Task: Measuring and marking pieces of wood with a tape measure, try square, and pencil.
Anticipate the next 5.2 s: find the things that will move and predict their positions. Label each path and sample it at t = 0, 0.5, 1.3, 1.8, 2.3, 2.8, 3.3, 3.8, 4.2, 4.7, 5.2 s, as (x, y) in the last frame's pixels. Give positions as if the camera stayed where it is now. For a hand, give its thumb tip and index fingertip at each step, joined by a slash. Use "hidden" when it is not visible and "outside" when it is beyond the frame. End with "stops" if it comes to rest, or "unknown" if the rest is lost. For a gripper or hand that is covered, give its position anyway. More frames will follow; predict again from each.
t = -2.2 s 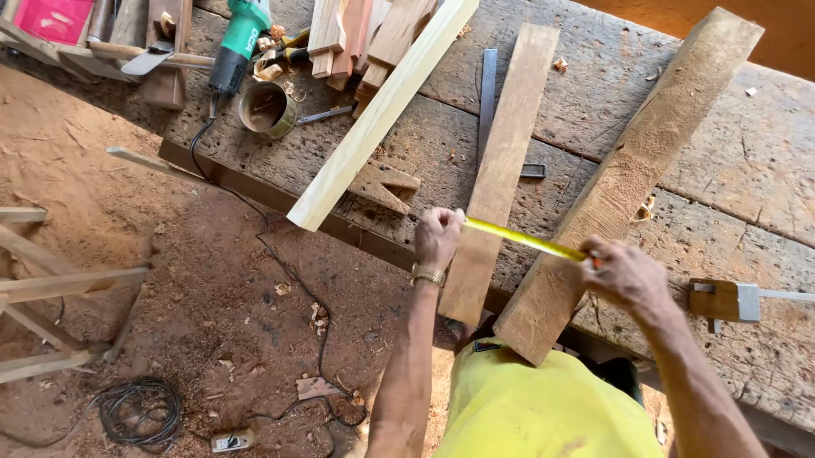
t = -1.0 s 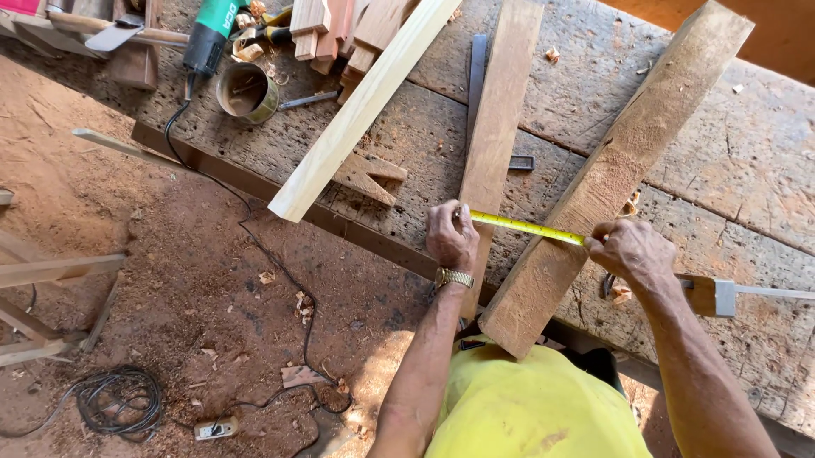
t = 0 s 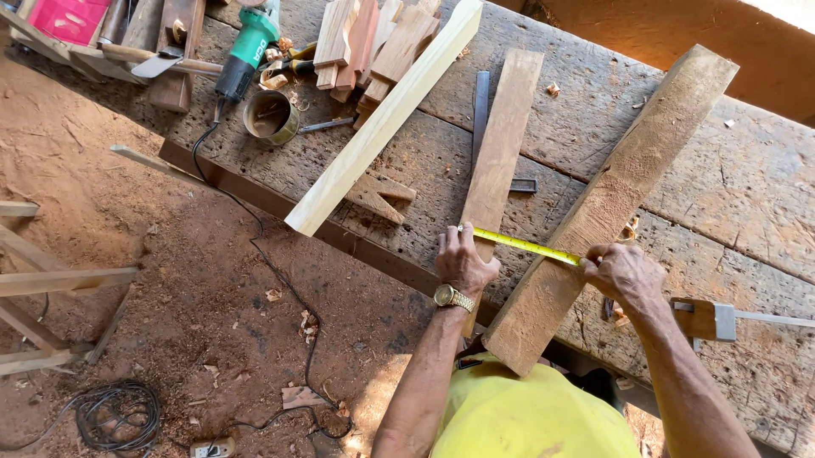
orange tape measure with yellow blade: (593, 263) (554, 267) (626, 345) (615, 324) (605, 330) (599, 328) (593, 339) (593, 333) (593, 328) (618, 321) (570, 325)
straight flat brown plank: (495, 178) (460, 163) (418, 136) stops
long curved wooden piece: (610, 205) (610, 205) (610, 205) (601, 201) (628, 180) (607, 180) (595, 179) (580, 176) (572, 182) (611, 211) (578, 223)
left hand: (488, 252)/(466, 220) (440, 211)/(438, 183) (528, 283)/(503, 239) (547, 318)/(523, 257) (537, 331)/(506, 271) (489, 304)/(483, 259) (462, 278)/(455, 248) (458, 281)/(432, 258) (545, 241)/(516, 193) (535, 243)/(543, 209) (546, 325)/(542, 315)
right hand: (585, 257)/(592, 263) (542, 259)/(544, 257) (608, 340)/(612, 337) (598, 324)/(598, 325) (596, 328)/(595, 324) (594, 332)/(592, 326) (588, 330)/(583, 324) (587, 323)/(582, 318) (587, 317)/(582, 314) (625, 291)/(604, 291) (554, 349)/(559, 287)

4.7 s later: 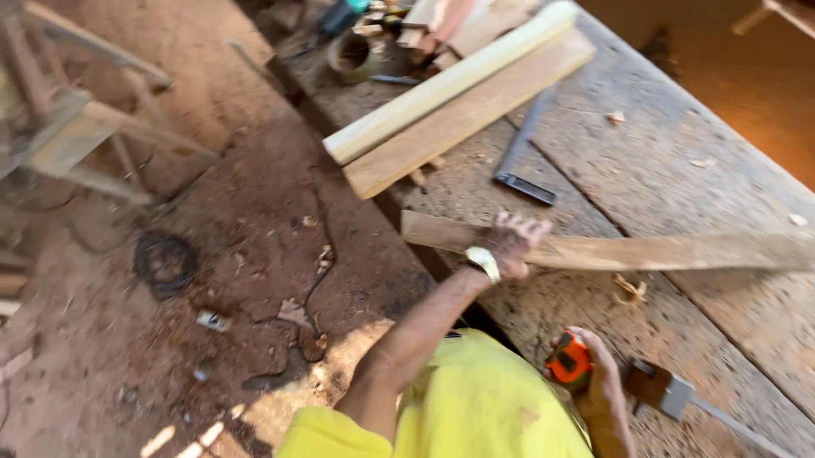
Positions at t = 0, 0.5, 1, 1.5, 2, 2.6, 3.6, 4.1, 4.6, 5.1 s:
orange tape measure with yellow blade: (569, 360) (515, 338) (600, 291) (603, 270) (588, 259) (587, 261) (581, 264) (589, 275) (594, 284) (594, 296)
long curved wooden piece: (611, 253) (564, 248) stops
left hand: (525, 256)/(544, 226) (492, 328)/(494, 319) (393, 237)/(390, 243) (394, 230)/(389, 238) (385, 227)/(380, 235) (389, 230)/(377, 234) (403, 225)/(394, 218) (497, 264)/(495, 260) (494, 244)/(486, 226) (379, 103)/(377, 108)
right hand: (588, 335)/(571, 328) (493, 355)/(521, 301) (601, 283)/(596, 278) (589, 273)/(597, 266) (575, 263)/(579, 257) (572, 258)/(583, 257) (570, 261)/(579, 261) (577, 274)/(588, 272) (571, 280)/(595, 280) (568, 297)/(593, 300)

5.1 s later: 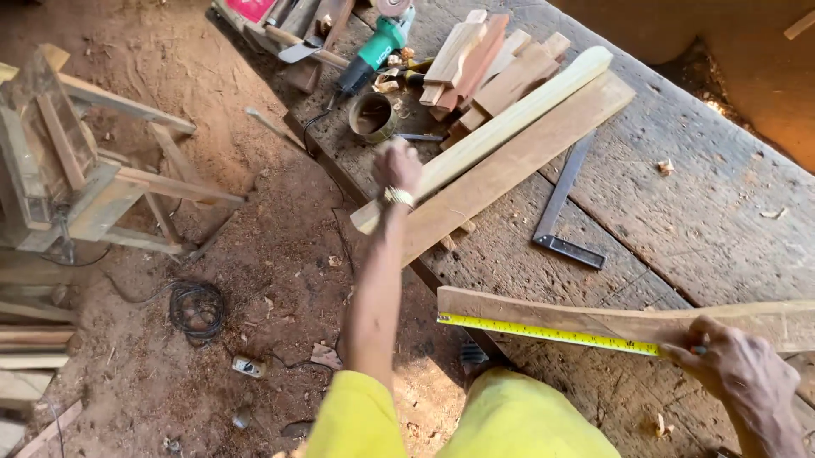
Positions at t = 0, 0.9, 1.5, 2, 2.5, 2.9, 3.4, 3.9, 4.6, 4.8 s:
orange tape measure with yellow blade: (698, 350) (671, 324) stops
white marking pen with black tip: (418, 137) (536, 269) (573, 281) (576, 283) (579, 281) (579, 282) (600, 305) (591, 283) (598, 278) (493, 238)
left hand: (409, 148)/(408, 154) (568, 301)/(564, 296) (593, 298)/(581, 290) (594, 299)/(585, 291) (595, 300)/(588, 293) (594, 300)/(587, 293) (601, 298)/(598, 299) (604, 301)/(595, 293) (614, 271)/(606, 278) (505, 246)/(509, 243)
right hand: (665, 353)/(696, 353) (652, 316)/(676, 316) (651, 319)/(674, 313) (653, 320)/(673, 311) (654, 321)/(676, 315) (654, 323)/(677, 314) (654, 326)/(680, 319) (649, 324)/(678, 316) (654, 323)/(674, 316) (671, 324)/(676, 316)

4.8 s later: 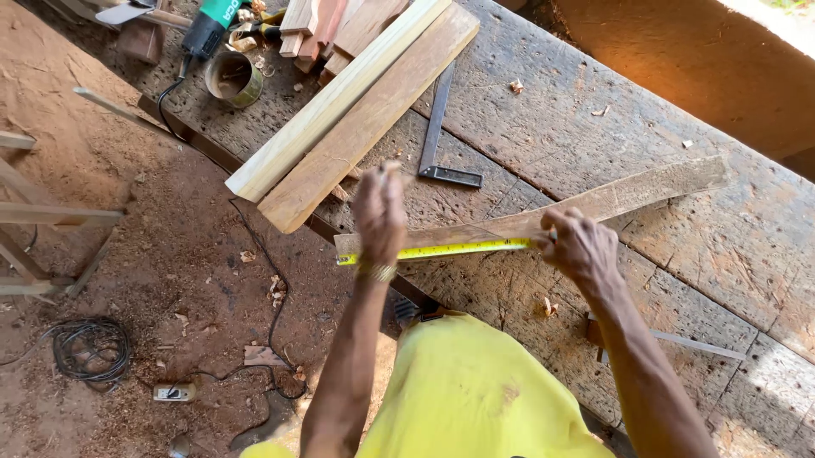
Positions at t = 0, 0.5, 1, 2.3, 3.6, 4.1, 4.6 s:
orange tape measure with yellow blade: (549, 238) (587, 345) (674, 408) (674, 258) (685, 246) (680, 236) (688, 233)
long curved wooden piece: (532, 224) (532, 224) (521, 228) (501, 239) stops
white marking pen with black tip: (386, 172) (329, 274) (451, 242) (430, 269) (434, 203) (600, 194) (617, 209)
left hand: (394, 175)/(400, 173) (358, 272)/(337, 268) (457, 244)/(444, 229) (437, 271)/(433, 258) (432, 212)/(447, 211) (621, 212)/(613, 215) (630, 221)/(626, 221)
right hand: (548, 236)/(551, 229) (574, 341)/(570, 336) (658, 398)/(663, 390) (655, 257)/(658, 247) (661, 249)/(670, 236) (657, 237)/(654, 233) (664, 235)/(657, 232)

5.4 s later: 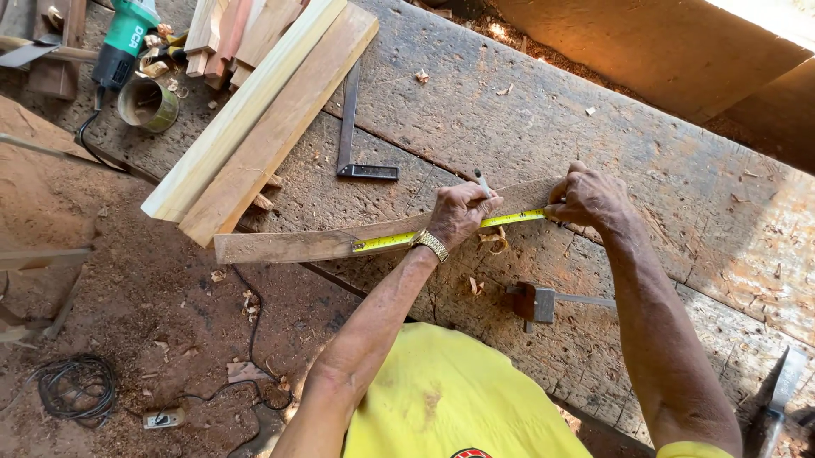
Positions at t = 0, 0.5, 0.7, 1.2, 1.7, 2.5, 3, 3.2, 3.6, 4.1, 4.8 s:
orange tape measure with yellow blade: (563, 206) (560, 204) (567, 214) (599, 415) (613, 370) (507, 365) stops
long curved wooden piece: (402, 229) (402, 229) (402, 229) (402, 229) (397, 251) (360, 252) (360, 252) (360, 252) (384, 249) (395, 233) (395, 233)
metal try square with black handle: (346, 137) (346, 137) (346, 137) (346, 137) (346, 137) (347, 153) (296, 266) (379, 265) (363, 272) (401, 260) (330, 268)
white marking pen with black tip: (484, 186) (490, 189) (423, 215) (259, 277) (306, 221) (382, 301) (404, 325) (414, 336) (386, 324) (429, 325) (370, 309)
left hand: (499, 199)/(495, 201) (498, 199)/(495, 202) (448, 169)/(447, 173) (282, 289)/(257, 281) (310, 240)/(293, 224) (372, 194)/(373, 190) (329, 284)/(317, 269) (343, 297)/(351, 290) (307, 273)/(300, 255) (214, 226)/(216, 219) (266, 307)/(266, 302)
right hand: (552, 211)/(547, 207) (550, 207)/(545, 204) (547, 217)/(548, 214) (618, 384)/(613, 388) (626, 354)/(663, 363) (369, 289)/(380, 272) (291, 294)/(316, 260) (402, 315)/(394, 313) (360, 319)/(369, 307) (409, 312)/(416, 310) (346, 312)/(354, 302)

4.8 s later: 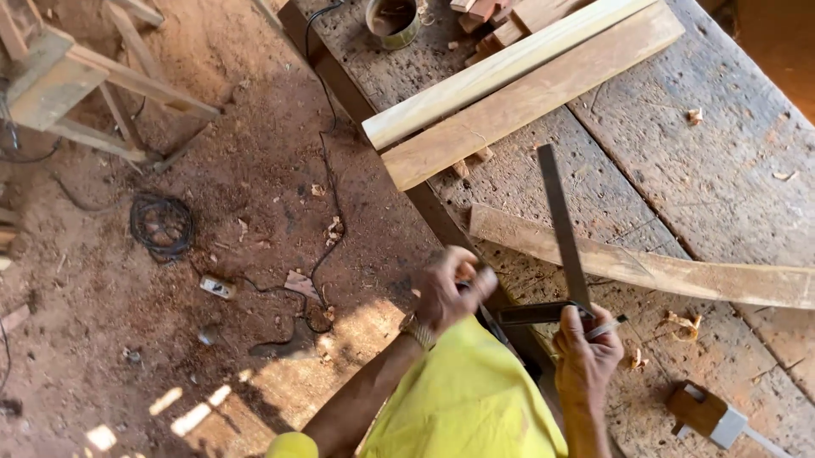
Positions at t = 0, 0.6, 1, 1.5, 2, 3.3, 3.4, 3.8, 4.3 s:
metal try square with black handle: (572, 263) (568, 263) (521, 216) (521, 211) (501, 191) (503, 192) (505, 188) stops
white marking pen with black tip: (604, 328) (634, 324) (488, 283) (437, 267) (462, 246) (432, 227) (424, 208) (473, 217) (443, 264)
left hand: (491, 271)/(475, 261) (538, 343)/(540, 317) (500, 307)/(489, 285) (434, 220)/(441, 221) (491, 235)/(487, 239) (452, 218)/(457, 229) (440, 201)/(458, 208) (479, 222)/(483, 209) (457, 255)/(458, 269)
right hand: (571, 317)/(577, 309) (561, 346)/(561, 309) (497, 295)/(503, 268) (507, 289)/(512, 267) (501, 259)/(503, 240) (501, 264)/(491, 225) stops

